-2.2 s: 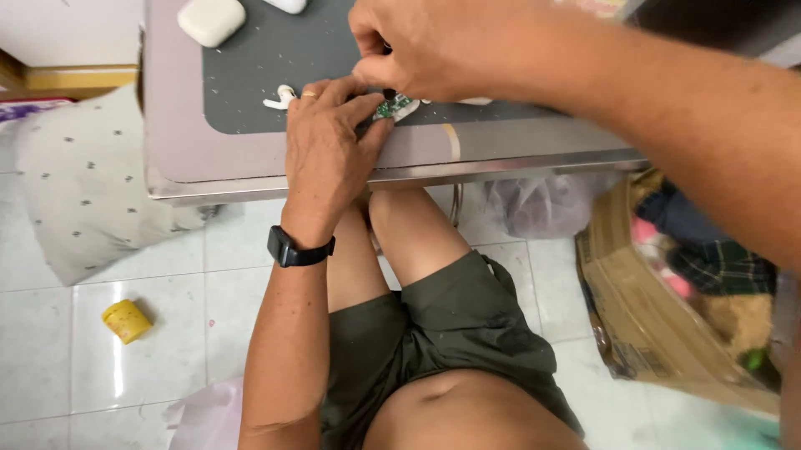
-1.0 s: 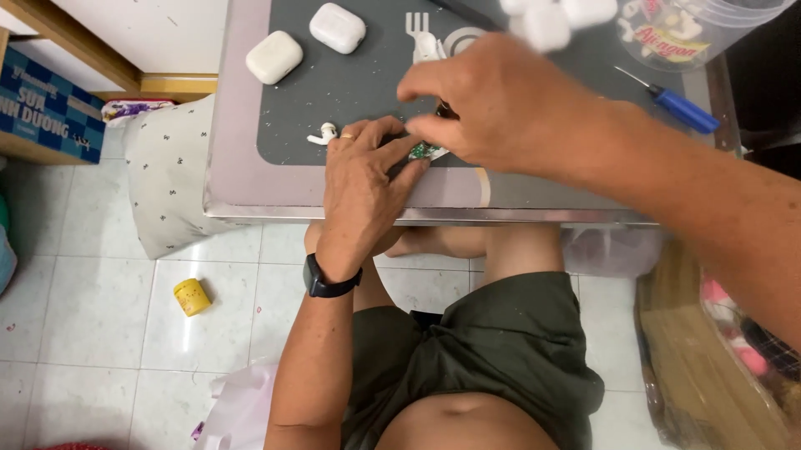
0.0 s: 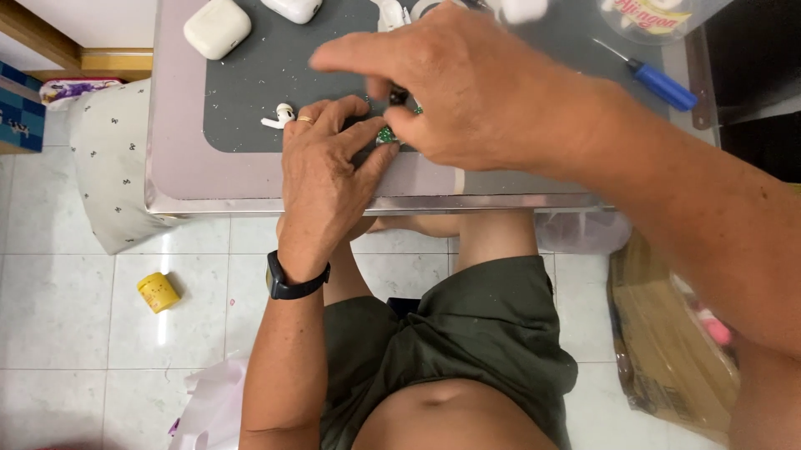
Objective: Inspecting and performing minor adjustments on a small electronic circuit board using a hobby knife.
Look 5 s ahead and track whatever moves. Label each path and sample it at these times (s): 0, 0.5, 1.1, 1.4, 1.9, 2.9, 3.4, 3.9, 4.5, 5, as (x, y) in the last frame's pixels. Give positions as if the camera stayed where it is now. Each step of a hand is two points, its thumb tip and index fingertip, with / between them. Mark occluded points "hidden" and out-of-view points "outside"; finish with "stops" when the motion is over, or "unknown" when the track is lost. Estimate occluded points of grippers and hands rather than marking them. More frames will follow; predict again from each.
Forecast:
green circuit board with white plastic frame: (387, 135) (383, 137) (385, 136) (384, 134) (388, 136) (402, 135) (414, 130) (414, 130) (414, 126) (393, 147)
black precision screwdriver: (398, 96) (392, 96) (395, 92) (398, 90) (403, 89) (419, 78) (663, 104) (621, 107) (575, 111) (565, 103)
left hand: (391, 142)/(390, 124) (386, 142)/(386, 134) (388, 144)/(387, 127) (388, 143)/(385, 128) (392, 141)/(387, 128) (387, 129)/(389, 127) (429, 75)/(410, 79) (368, 56)/(345, 56) (410, 132)/(412, 125) (346, 116)/(391, 121)
right hand: (409, 102)/(329, 78) (388, 97)/(330, 51) (397, 90)/(329, 47) (409, 101)/(330, 44) (406, 94)/(336, 37) (424, 71)/(437, 69) (701, 105)/(713, 77) (607, 395)/(646, 439) (576, 143)/(600, 107) (535, 130)/(526, 114)

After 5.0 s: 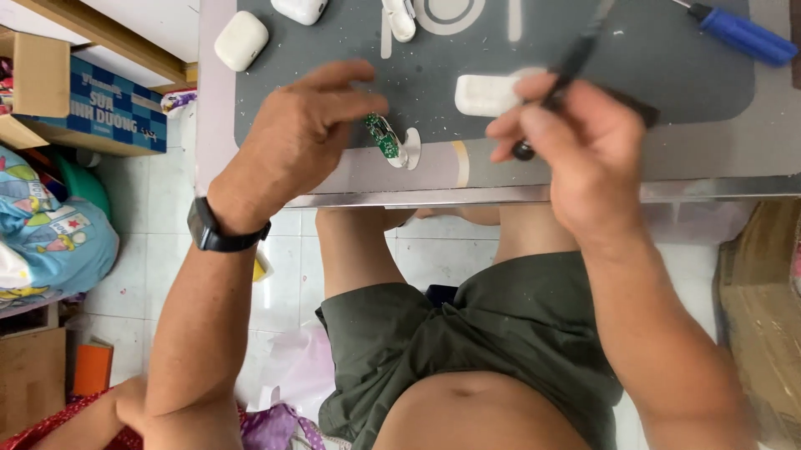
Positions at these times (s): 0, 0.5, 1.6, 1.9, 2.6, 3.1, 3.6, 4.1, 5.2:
green circuit board with white plastic frame: (386, 140) (364, 129) (375, 150) (370, 151) (368, 153) (378, 166) (385, 151) (377, 147) (377, 147)
black precision screwdriver: (563, 77) (401, 117) (452, 143) (410, 140) (408, 136) (416, 190) (439, 142) (427, 129) (430, 131)
flat grey metal pry pick: (412, 148) (381, 158) (342, 90) stops
white earbud case shell: (486, 95) (486, 95) (483, 82) (485, 74) (487, 62) stops
left hand: (336, 113)/(379, 115) (368, 132)/(360, 80) (369, 162)/(386, 113) (351, 158)/(340, 160) (349, 151)/(349, 126) (377, 162)/(373, 144) (362, 161)/(374, 142) (349, 146)/(366, 138) (352, 144)/(357, 127)
right hand: (528, 113)/(518, 94) (414, 149)/(412, 153) (421, 152)/(414, 121) (386, 157)/(377, 136) (385, 145)/(379, 135) (381, 197)/(406, 170) (436, 148)/(417, 124) (407, 143)/(399, 119) (397, 156)/(393, 111)

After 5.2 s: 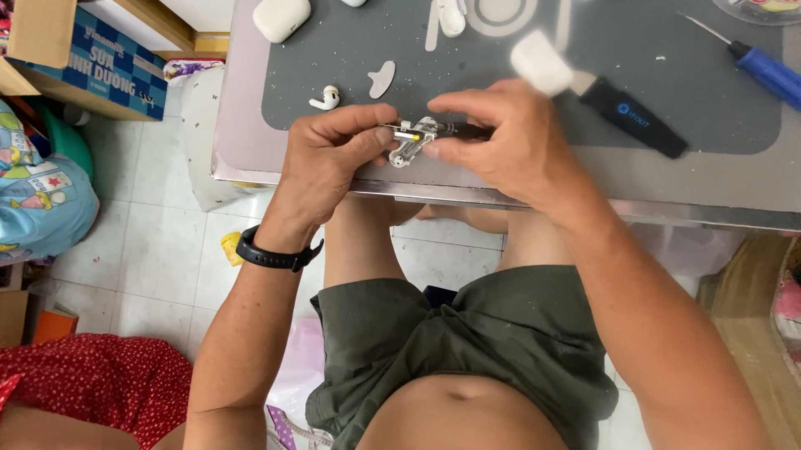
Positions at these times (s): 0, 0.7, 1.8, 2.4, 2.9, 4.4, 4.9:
green circuit board with white plastic frame: (412, 139) (416, 141) (416, 126) (404, 115) (409, 120) (418, 135) (422, 121)
black precision screwdriver: (467, 130) (472, 129) (611, 395) (621, 426) (453, 87) (475, 128) (474, 123)
left hand: (388, 132)/(395, 115) (393, 141)/(395, 107) (400, 123)/(400, 96) (383, 109)/(384, 94) (388, 112)/(388, 107) (394, 128)/(400, 112) (390, 121)/(405, 130)
right hand: (430, 150)/(432, 105) (436, 132)/(432, 118) (549, 418)/(525, 421) (462, 217)/(442, 203) (433, 121)/(416, 100) (445, 144)/(441, 124) (446, 138)/(440, 118)

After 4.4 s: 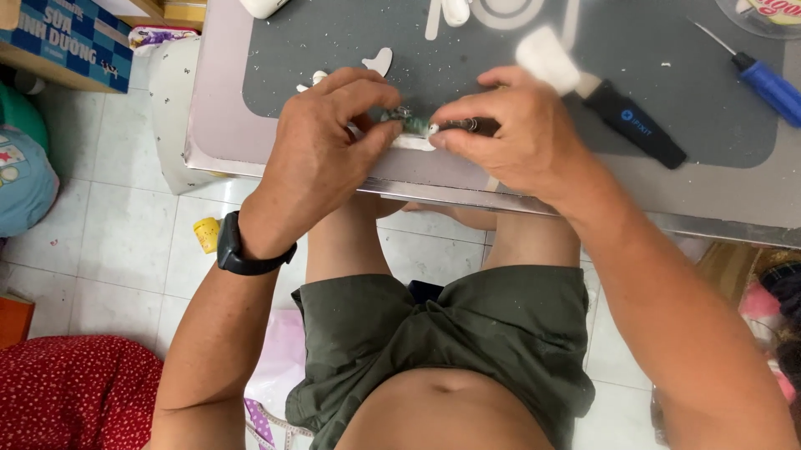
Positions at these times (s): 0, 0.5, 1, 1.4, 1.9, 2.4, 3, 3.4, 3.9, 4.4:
green circuit board with white plastic frame: (414, 130) (420, 116) (425, 116) (433, 103) (424, 118) (414, 124) (417, 118) (418, 121) (405, 119) (398, 120)
black precision screwdriver: (473, 125) (472, 120) (477, 121) (484, 114) (491, 107) (472, 127) (468, 131) (470, 134) (470, 139) (479, 131)
small silver metal strip: hidden (417, 125) (420, 125) (418, 127) (415, 128) (411, 130) (407, 127) (399, 86) (297, 101) (318, 101)
left hand: (390, 122)/(398, 106) (386, 115)/(403, 125) (394, 126)/(391, 137) (421, 117)/(416, 138) (396, 127)/(417, 137) (392, 133)/(390, 144) (395, 133)/(402, 135) (393, 108)/(396, 117) (302, 119)/(316, 116) (302, 116)/(331, 85)
right hand: (441, 141)/(438, 119) (443, 134)/(437, 113) (449, 130)/(442, 108) (465, 111)/(461, 94) (461, 115)/(456, 97) (447, 138)/(439, 107) (447, 142)/(435, 107) (449, 134)/(437, 114) (444, 133)/(435, 116) (442, 141)/(441, 112)

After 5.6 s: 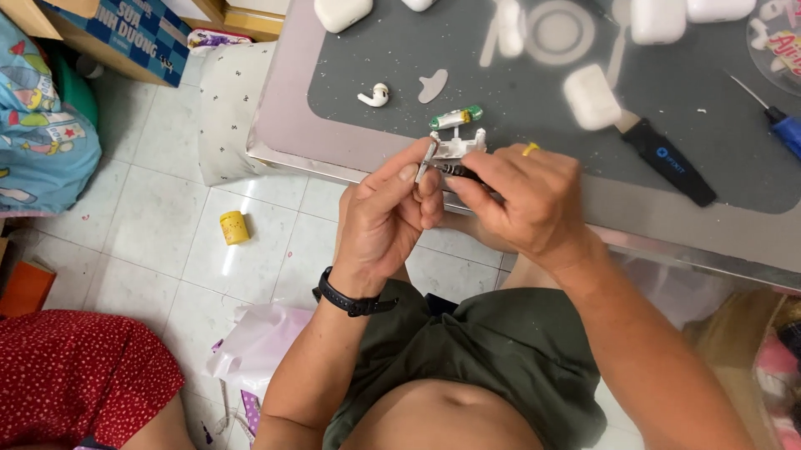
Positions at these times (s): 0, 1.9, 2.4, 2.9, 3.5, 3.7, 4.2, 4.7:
black precision screwdriver: (461, 171) hidden (544, 130) stops
black-handled iFixit blade: (666, 159) hidden hidden hidden (433, 122) (430, 122) (433, 114) (440, 110)
small silver metal strip: (425, 161) (365, 107) (410, 103) (404, 96) (402, 106) stops
left hand: (407, 173)/(428, 140) (360, 123)/(364, 120) (398, 118)/(413, 96) (405, 118)/(394, 78) (405, 125)/(397, 95) stops

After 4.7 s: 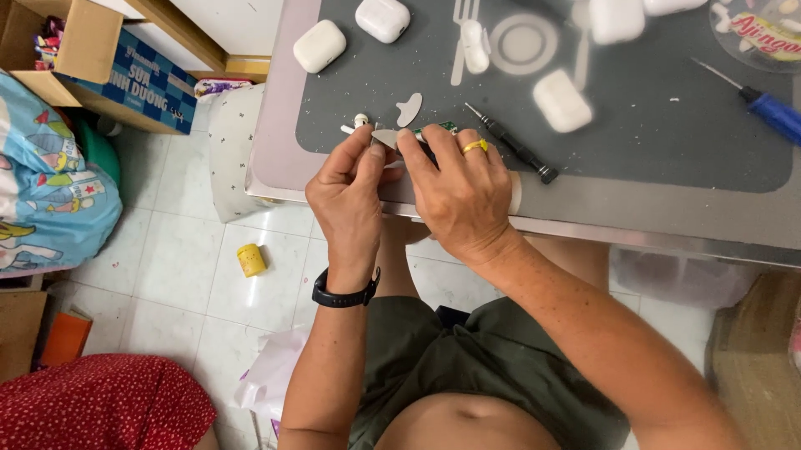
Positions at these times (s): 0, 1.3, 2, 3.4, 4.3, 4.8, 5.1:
black-handled iFixit blade: (400, 140) (401, 140) (392, 138) (442, 178) (428, 203) (425, 218) (450, 202)
small silver metal strip: (372, 136) (374, 136) (370, 138) (377, 193) (389, 182) (385, 188) (379, 203)
left hand: (375, 151)/(367, 128) (374, 153)/(358, 128) (370, 157)/(357, 128) (373, 194)/(373, 158) (378, 166)/(382, 149) (372, 172)/(380, 154) (360, 195)/(371, 171)
right hand: (414, 150)/(407, 139) (420, 149)/(412, 139) (409, 151)/(391, 133) (422, 194)/(424, 157) (401, 195)/(411, 199) (398, 216)/(412, 216) (407, 226)/(415, 204)

